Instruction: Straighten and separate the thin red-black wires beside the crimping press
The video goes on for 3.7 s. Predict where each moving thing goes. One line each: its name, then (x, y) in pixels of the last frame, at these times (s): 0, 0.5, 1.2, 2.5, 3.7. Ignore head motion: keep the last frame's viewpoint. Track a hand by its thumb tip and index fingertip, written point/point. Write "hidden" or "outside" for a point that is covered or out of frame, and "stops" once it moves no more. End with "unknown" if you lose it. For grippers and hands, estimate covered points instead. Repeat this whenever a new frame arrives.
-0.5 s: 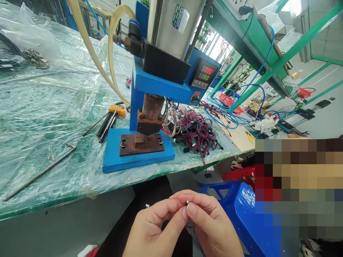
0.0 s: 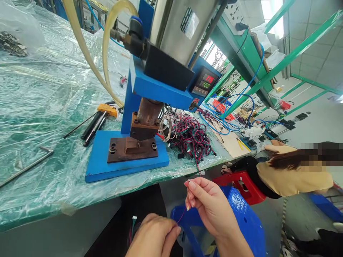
thin red-black wire harness: (182, 213) (193, 204) (200, 193) (203, 199) (174, 251)
left hand: (176, 226)/(176, 248) (194, 226)/(184, 239) (202, 214)/(196, 233) (206, 218)/(198, 237) (186, 212)/(193, 232)
right hand: (190, 182)/(187, 187) (180, 171)/(186, 176) (186, 169)/(183, 175) (180, 171)/(184, 175) (192, 169)/(182, 173)

